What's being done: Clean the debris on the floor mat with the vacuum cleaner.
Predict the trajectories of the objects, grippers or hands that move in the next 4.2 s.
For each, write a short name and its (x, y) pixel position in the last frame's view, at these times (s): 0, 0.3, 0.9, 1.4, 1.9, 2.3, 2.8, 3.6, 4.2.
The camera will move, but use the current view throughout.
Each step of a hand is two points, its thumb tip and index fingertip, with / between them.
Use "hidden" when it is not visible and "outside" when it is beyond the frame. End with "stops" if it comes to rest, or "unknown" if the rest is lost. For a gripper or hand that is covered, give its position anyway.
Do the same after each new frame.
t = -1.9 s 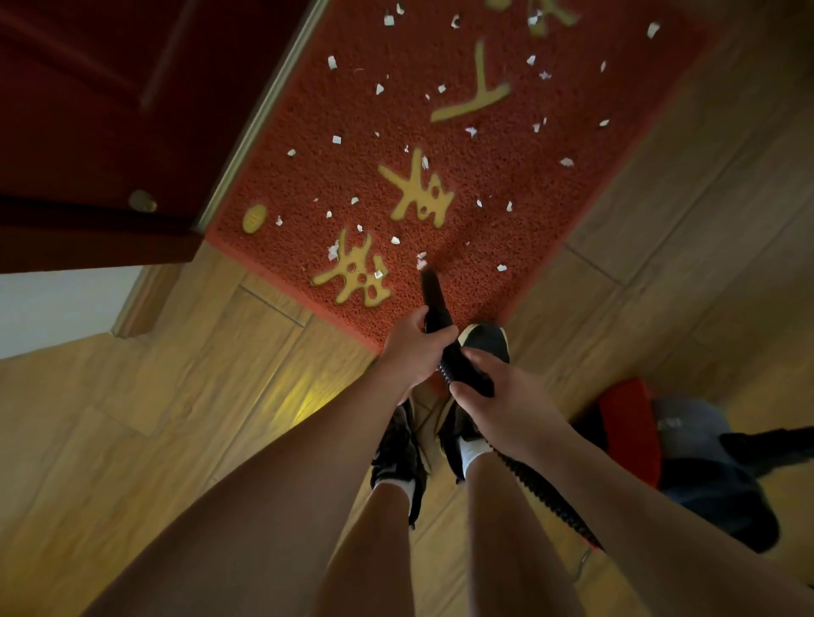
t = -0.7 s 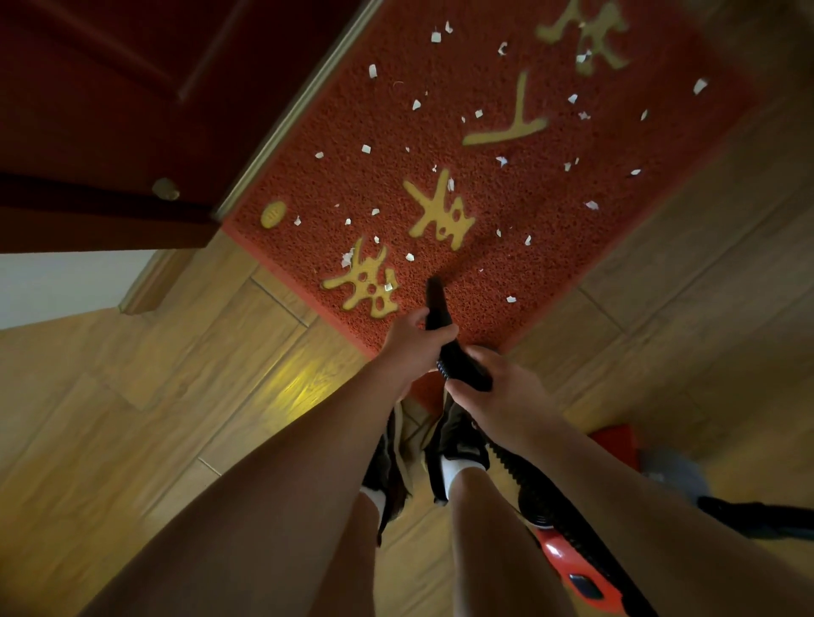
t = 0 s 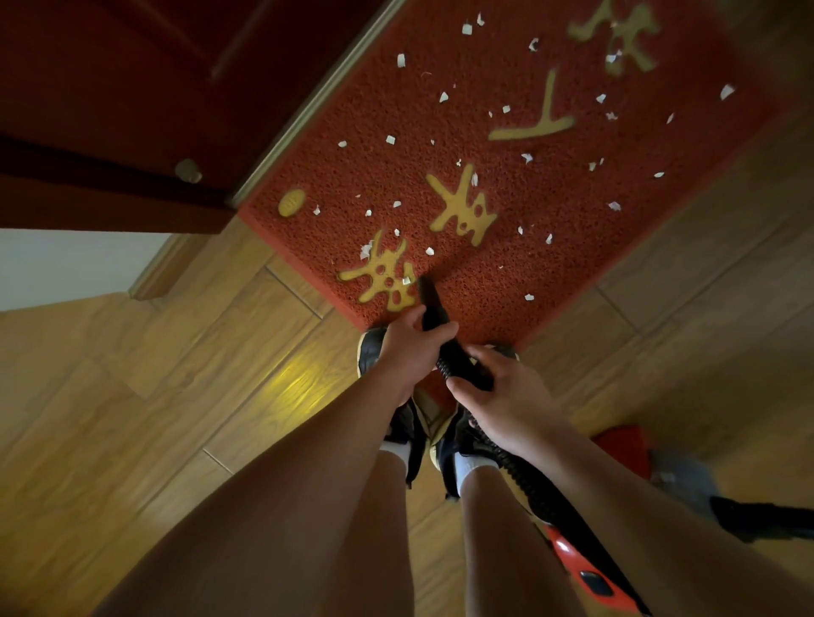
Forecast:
black vacuum cleaner hose with nozzle: (449, 350) (434, 350) (438, 343) (451, 325) (451, 323) (434, 316) (415, 299) (393, 310) (379, 317)
left hand: (464, 319)/(433, 306) (446, 322)/(413, 310) (451, 315)/(421, 300) (462, 297)/(430, 277) (460, 293)/(432, 274) (445, 288)/(413, 269) (425, 269)/(395, 254) (406, 282)/(377, 268) (393, 288)/(365, 274)
right hand: (452, 373)/(450, 352) (437, 373)/(433, 357) (437, 366)/(435, 355) (452, 344)/(454, 337) (451, 341)/(449, 331) (434, 336)/(433, 332) (413, 314)/(411, 310) (392, 327)/(390, 319) (372, 333)/(379, 310)

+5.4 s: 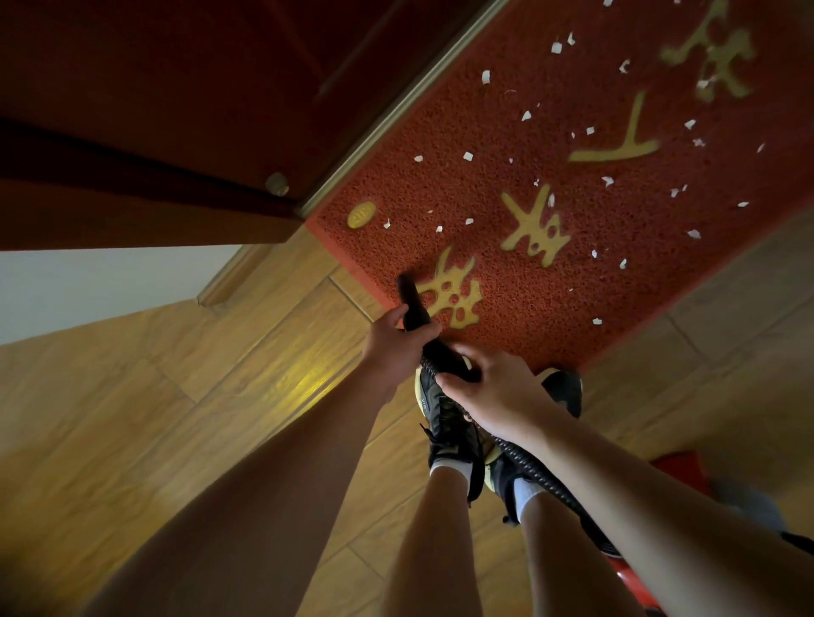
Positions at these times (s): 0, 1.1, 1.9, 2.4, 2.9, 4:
black vacuum cleaner hose with nozzle: (434, 347) (425, 312) (423, 310) (446, 318) (472, 317) (471, 298)
left hand: (449, 316)/(409, 302) (439, 278)/(398, 263) (434, 285)/(396, 264) (461, 284)/(420, 268) (487, 285)/(444, 267) (487, 267)/(443, 252)
right hand: (438, 370)/(439, 341) (425, 329)/(440, 294) (423, 326)/(434, 296) (450, 334)/(458, 310) (478, 333)/(482, 315) (476, 312)/(477, 304)

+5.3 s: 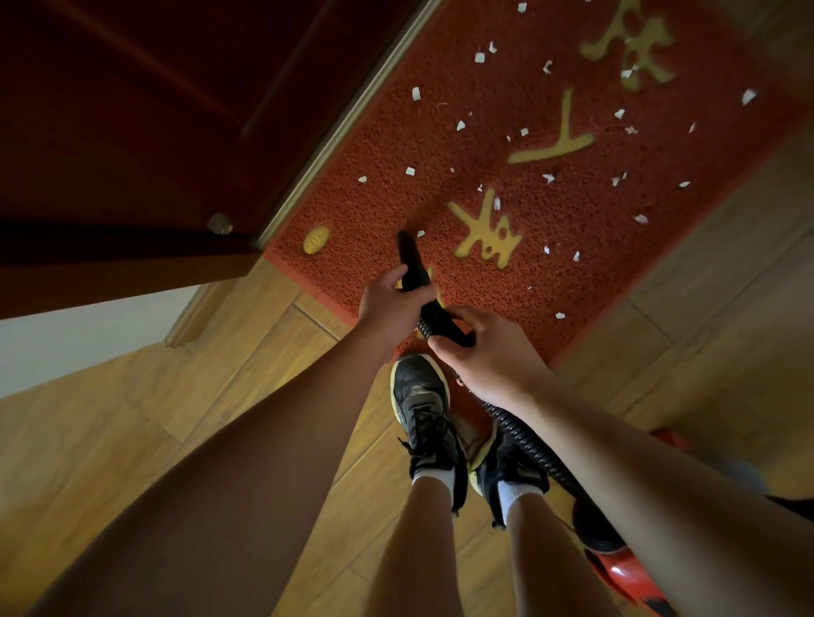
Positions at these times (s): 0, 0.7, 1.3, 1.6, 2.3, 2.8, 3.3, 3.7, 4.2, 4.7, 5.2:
black vacuum cleaner hose with nozzle: (432, 314) (461, 323) (492, 347) (516, 360) (566, 387) (569, 387) (572, 398) (591, 407) (601, 408) (613, 396) (634, 356)
left hand: (442, 283)/(411, 265) (464, 295)/(433, 273) (499, 317)/(464, 290) (521, 328)/(486, 300) (573, 359)/(536, 324) (576, 359)/(538, 325) (579, 370)/(542, 336) (599, 379)/(560, 343) (607, 378)/(572, 342) (615, 367)/(579, 332) (637, 331)/(597, 297)
right hand: (432, 332)/(435, 325) (466, 338)/(466, 333) (499, 367)/(494, 354) (523, 383)/(521, 377) (576, 411)/(575, 418) (584, 411)/(577, 412) (586, 423)/(579, 424) (605, 433)/(598, 431) (620, 431)/(611, 427) (636, 420)/(626, 413) (657, 377)/(644, 370)

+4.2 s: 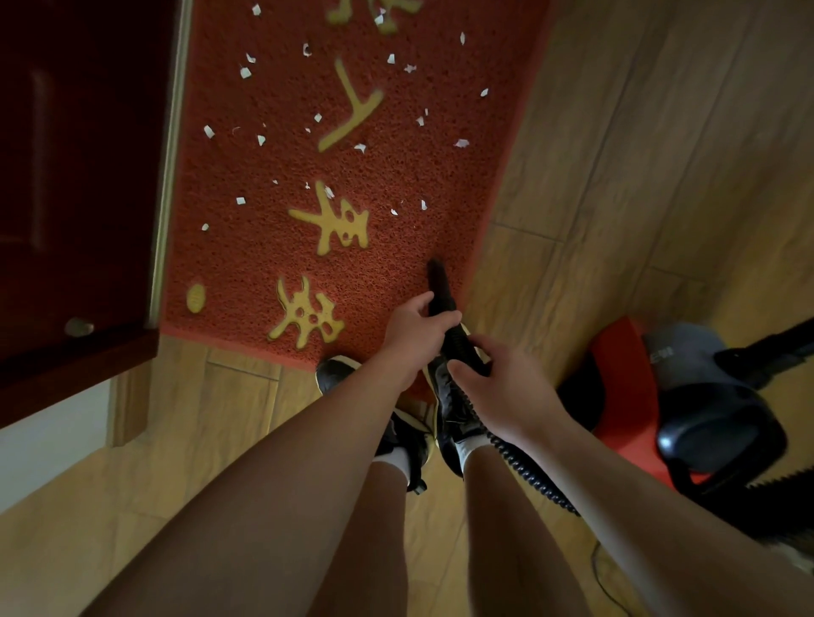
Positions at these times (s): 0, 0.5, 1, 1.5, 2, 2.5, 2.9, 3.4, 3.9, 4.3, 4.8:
black vacuum cleaner hose with nozzle: (454, 340) (456, 325) (456, 280) (454, 274) (450, 285) (446, 279) (443, 267) (434, 256) (432, 263) (415, 260) (392, 253)
left hand: (459, 308)/(431, 288) (458, 296)/(430, 277) (459, 255)/(427, 238) (457, 247)/(424, 233) (452, 259)/(422, 242) (446, 255)/(416, 241) (444, 241)/(411, 230) (437, 230)/(405, 221) (433, 235)/(403, 228) (415, 232)/(387, 226) (394, 225)/(371, 219)
right hand: (452, 357)/(449, 356) (457, 341)/(452, 338) (458, 294)/(452, 291) (456, 284)/(447, 276) (454, 296)/(445, 287) (449, 290)/(443, 285) (451, 279)/(442, 271) (437, 266)/(432, 260) (432, 272)/(425, 267) (414, 268)/(408, 265) (393, 260)/(387, 258)

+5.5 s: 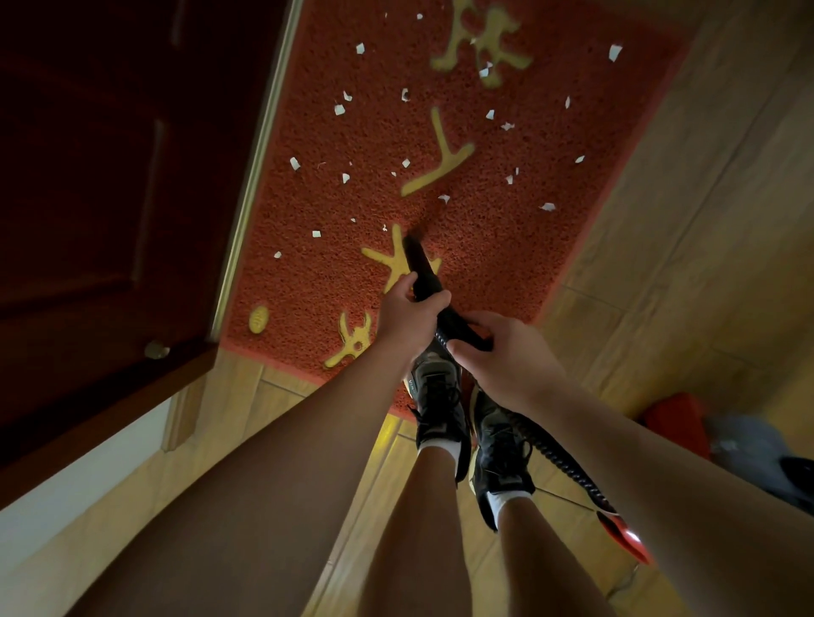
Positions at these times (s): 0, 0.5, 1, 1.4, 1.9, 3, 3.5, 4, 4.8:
black vacuum cleaner hose with nozzle: (446, 319) (429, 305) (420, 299) (399, 294) (389, 295) (354, 310) (336, 316) (318, 323) (310, 322)
left hand: (448, 291)/(416, 271) (430, 277)/(398, 259) (421, 270)/(389, 254) (401, 267)/(368, 250) (391, 265)/(361, 249) (352, 280)/(324, 264) (335, 287)/(307, 274) (314, 294)/(288, 283) (306, 294)/(280, 282)
right hand: (453, 338)/(451, 336) (433, 323)/(428, 313) (424, 314)/(421, 309) (402, 311)/(397, 307) (391, 311)/(387, 299) (356, 326)/(349, 318) (336, 330)/(333, 326) (317, 340)/(315, 336) (306, 335)/(304, 327)

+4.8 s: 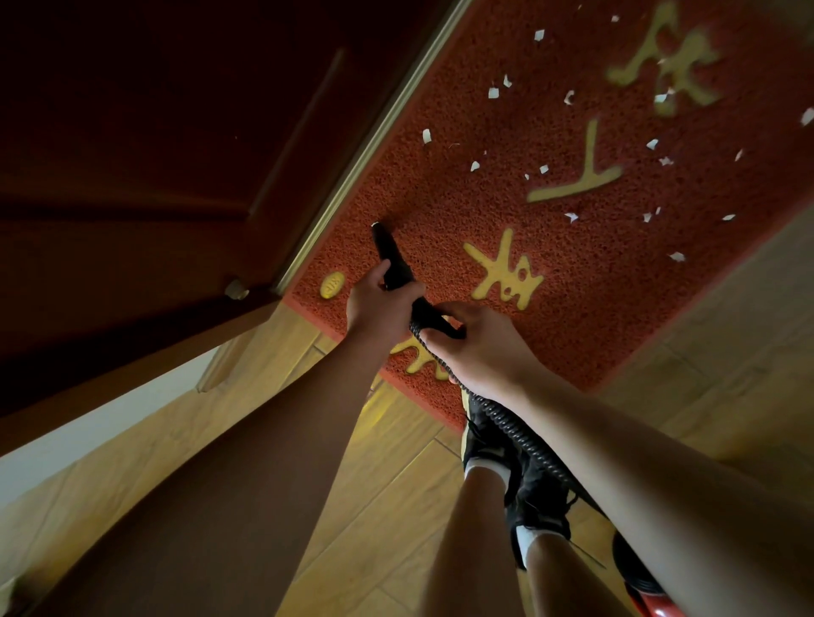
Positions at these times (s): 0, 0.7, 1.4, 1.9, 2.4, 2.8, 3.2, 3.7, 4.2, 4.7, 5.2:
black vacuum cleaner hose with nozzle: (421, 310) (412, 305) (408, 301) (410, 308) (412, 313) (434, 323) (468, 315) (496, 301) (522, 270) (515, 233) (485, 231)
left hand: (421, 279)/(389, 256) (410, 274)/(381, 253) (406, 272)/(379, 252) (410, 280)/(382, 256) (417, 285)/(389, 263) (442, 293)/(411, 268) (470, 285)/(436, 257) (500, 267)/(457, 236) (529, 233)/(483, 211) (514, 194)/(460, 171) (490, 197)/(443, 175)
right hand: (426, 325)/(420, 315) (415, 318)/(411, 317) (410, 312)/(406, 308) (415, 321)/(410, 320) (416, 328)/(412, 328) (440, 341)/(434, 337) (476, 335)/(471, 331) (508, 325)/(500, 312) (538, 290)/(527, 279) (529, 250)/(519, 232) (492, 245)/(485, 231)

